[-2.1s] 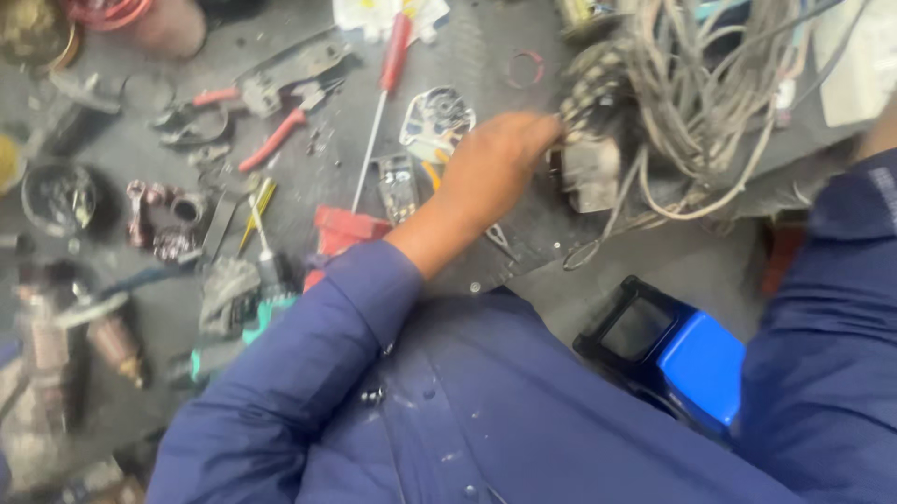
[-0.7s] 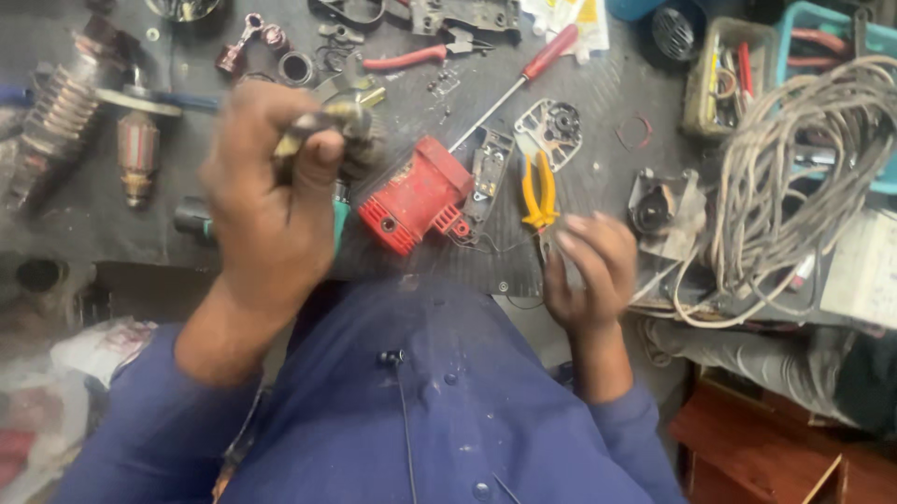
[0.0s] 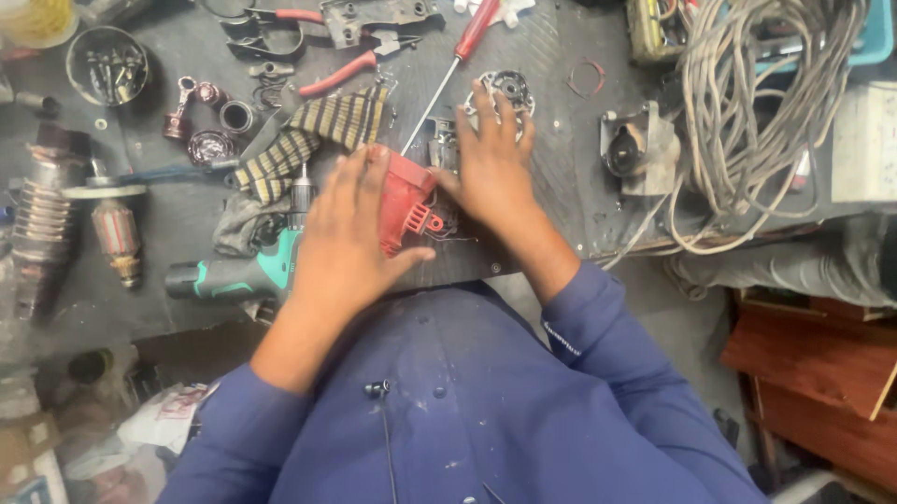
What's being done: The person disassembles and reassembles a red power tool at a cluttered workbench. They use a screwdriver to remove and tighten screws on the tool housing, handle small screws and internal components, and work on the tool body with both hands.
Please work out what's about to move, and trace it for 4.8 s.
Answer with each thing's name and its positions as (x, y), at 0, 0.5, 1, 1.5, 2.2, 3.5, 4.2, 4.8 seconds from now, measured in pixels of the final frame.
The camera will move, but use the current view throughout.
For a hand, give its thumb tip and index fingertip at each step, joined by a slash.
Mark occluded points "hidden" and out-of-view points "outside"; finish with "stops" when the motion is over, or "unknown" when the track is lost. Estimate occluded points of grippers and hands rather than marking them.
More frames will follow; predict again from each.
red motor housing: (399, 200) (361, 200) (393, 216) (416, 228) (370, 219) (409, 246) (394, 250) (395, 255)
small trigger switch assembly: (443, 144) (453, 172) (462, 183) (547, 44) (529, 59) stops
grey handle cover: (444, 175) (444, 175) (444, 175) (444, 175) (450, 177) (577, 65) stops
left hand: (425, 256)/(383, 150) (383, 231)/(329, 146) (416, 190)/(404, 133) (428, 194)/(428, 171) (386, 174)/(383, 154) (399, 296)/(362, 210) (371, 300)/(349, 211) (311, 257)/(319, 217)
right hand: (437, 175)/(463, 114) (450, 211)/(446, 141) (466, 170)/(467, 160) (553, 54)/(565, 65) (451, 205)/(466, 153) (419, 287)/(401, 185) (361, 306)/(416, 183) (362, 302)/(410, 201)

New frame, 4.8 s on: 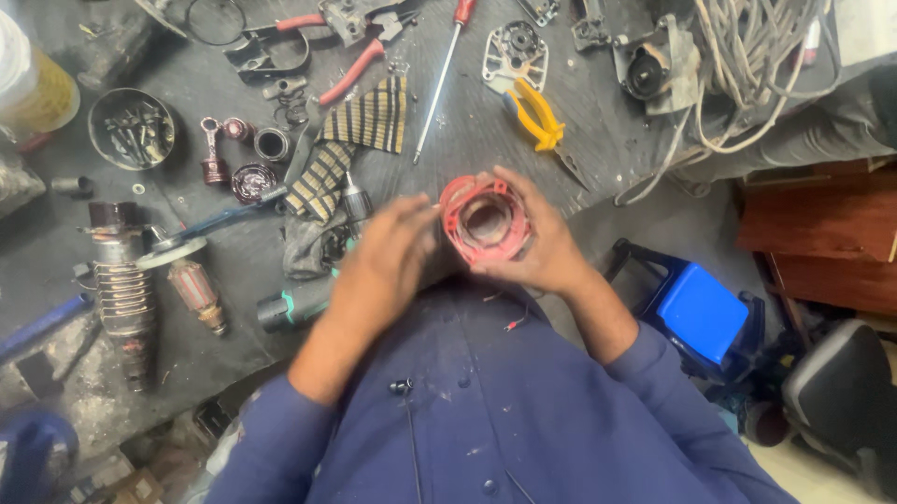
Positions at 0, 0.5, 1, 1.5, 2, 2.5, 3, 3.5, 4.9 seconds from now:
red motor housing: (484, 223) (491, 210) (506, 194) (524, 184) (529, 184) (551, 197) (558, 177) (556, 169) (549, 173)
long red-handled screwdriver: (451, 53) (455, 28) (301, 83) (425, 207) (475, 213) (618, 148) (606, 144) (595, 139) hidden
left hand: (425, 244)/(428, 205) (420, 123)/(417, 118) (479, 143)/(458, 111) (530, 179)/(530, 179) (539, 192)/(543, 175) (558, 182)/(558, 147) (561, 186)/(574, 93) (560, 187)/(557, 91) (562, 197)/(553, 101)
right hand: (477, 273)/(501, 167) (483, 268)/(511, 155) (523, 244)/(534, 134) (529, 231)/(523, 132) (532, 232)/(525, 133) (814, 134)/(746, 76) (812, 61)/(749, 113) (791, 63)/(706, 123) outside/(815, 165)

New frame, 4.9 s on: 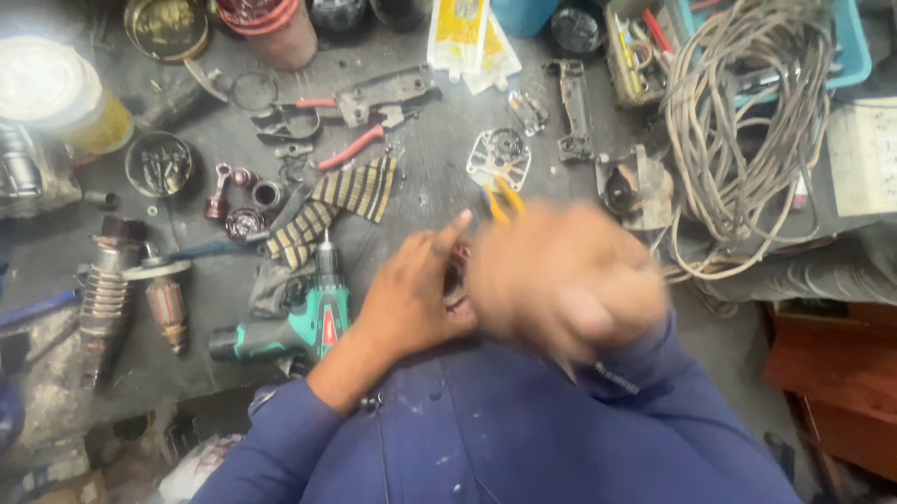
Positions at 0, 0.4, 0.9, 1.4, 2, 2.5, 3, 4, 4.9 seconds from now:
long red-handled screwdriver: hidden hidden (497, 243) (499, 241) (501, 238) (475, 275) hidden hidden hidden
right hand: (564, 314)/(541, 341) (540, 228)/(520, 258) (578, 150)/(524, 188) (678, 313)/(590, 316) (574, 203)/(540, 241) (626, 265)/(554, 285) (594, 307)/(547, 314) (633, 335)/(596, 352) (565, 313)/(530, 318)

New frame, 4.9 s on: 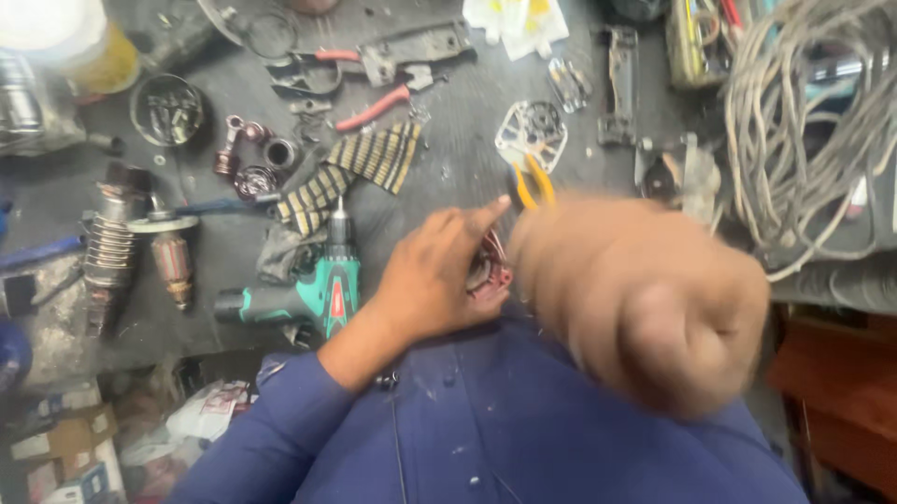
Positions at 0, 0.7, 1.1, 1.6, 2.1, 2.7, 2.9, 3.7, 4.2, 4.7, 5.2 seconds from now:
red motor housing: (488, 272) (483, 274) (473, 282) (461, 291) (469, 288) (486, 315) (485, 297) (486, 285) (459, 273) stops
long red-handled screwdriver: hidden (459, 313) (471, 338) (488, 372) (537, 402) (598, 366) (584, 373) (573, 252) (756, 338) (617, 298) (579, 277)
left hand: (497, 290)/(501, 196) (496, 288)/(497, 198) (487, 299)/(489, 206) (472, 313)/(479, 220) (484, 306)/(489, 212) (499, 317)/(520, 282) (505, 312)/(521, 297) (485, 277)/(487, 261) (414, 237)/(405, 225) (447, 336)/(410, 229) (273, 225)/(285, 187)
right hand: (655, 382)/(591, 360) (645, 444)/(610, 434) (603, 384)/(556, 379) (580, 397)/(550, 330) outside/(523, 361) (718, 409)/(561, 338) (685, 447)/(563, 325) (537, 270)/(535, 246) (844, 345)/outside (834, 328)/(623, 311) (736, 290)/(574, 282)

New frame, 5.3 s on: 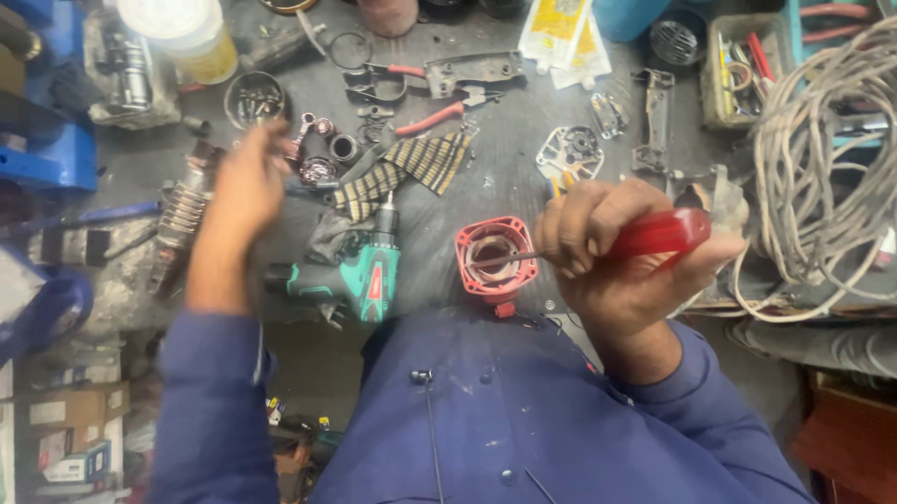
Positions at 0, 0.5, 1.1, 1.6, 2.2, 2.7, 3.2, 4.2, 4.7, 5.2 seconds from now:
red motor housing: (495, 258) (495, 258) (472, 280) (481, 263) (488, 261) (494, 260) (490, 250) (500, 290) (476, 260) (461, 311)
long red-handled screwdriver: (610, 242) (579, 243) (550, 278) (568, 284) hidden hidden hidden hidden hidden (461, 259)
left hand: (273, 157)/(288, 121) (323, 140)/(322, 106) (501, 320)/(477, 214) (510, 301)/(494, 224) (508, 262)/(511, 222) (495, 251)/(501, 216) (493, 265)/(503, 231) (481, 288)/(493, 255) (481, 297)/(491, 251) (420, 271)/(489, 180)
right hand: (755, 250)/(607, 254) (709, 262)/(552, 266) (609, 296)/(521, 304) (561, 304)/(521, 292) (469, 263)/(465, 302) (402, 305)/(403, 301) (381, 335)/(403, 353) (428, 261)/(406, 265) (442, 248)/(419, 263) (439, 275)/(440, 262)

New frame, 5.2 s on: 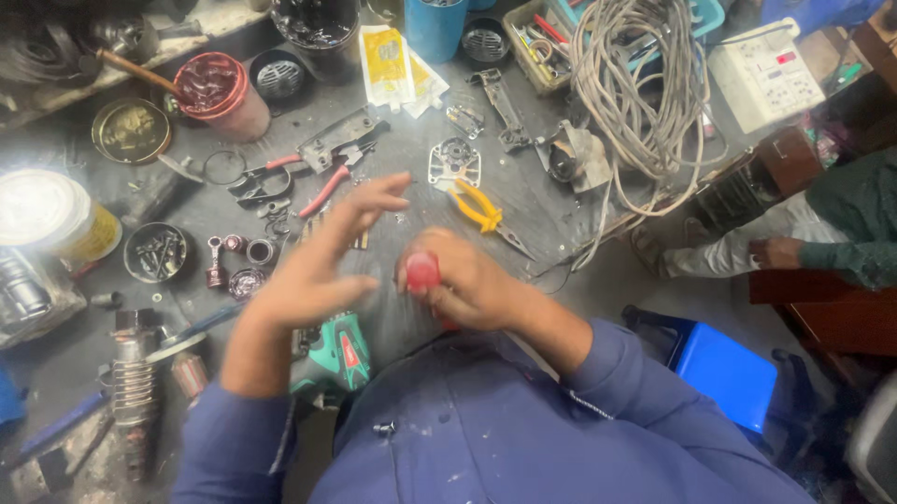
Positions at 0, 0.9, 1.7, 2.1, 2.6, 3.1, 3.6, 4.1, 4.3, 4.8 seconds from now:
red motor housing: (443, 311) (429, 294) (422, 253) (431, 280) (431, 286) (436, 287) (440, 287) hidden hidden hidden
long red-handled screwdriver: (422, 273) (510, 242) hidden hidden hidden hidden hidden hidden hidden (467, 259)
left hand: (396, 294)/(411, 201) (498, 249)/(518, 211) (484, 247)/(480, 244) (520, 237)/(517, 220) (512, 195)/(497, 233) (510, 246)/(504, 257) (484, 230)/(495, 226) (499, 214)/(516, 189) (476, 276)/(544, 251) (468, 273)/(502, 212)
right hand: (411, 295)/(407, 284) (430, 316)/(412, 271) (430, 311)/(416, 262) (429, 307)/(416, 255) (430, 309)/(416, 263) (431, 310)/(420, 263) (429, 310)/(420, 264) (432, 300)/(427, 271) (435, 300)/(426, 269) (433, 295)/(415, 259)

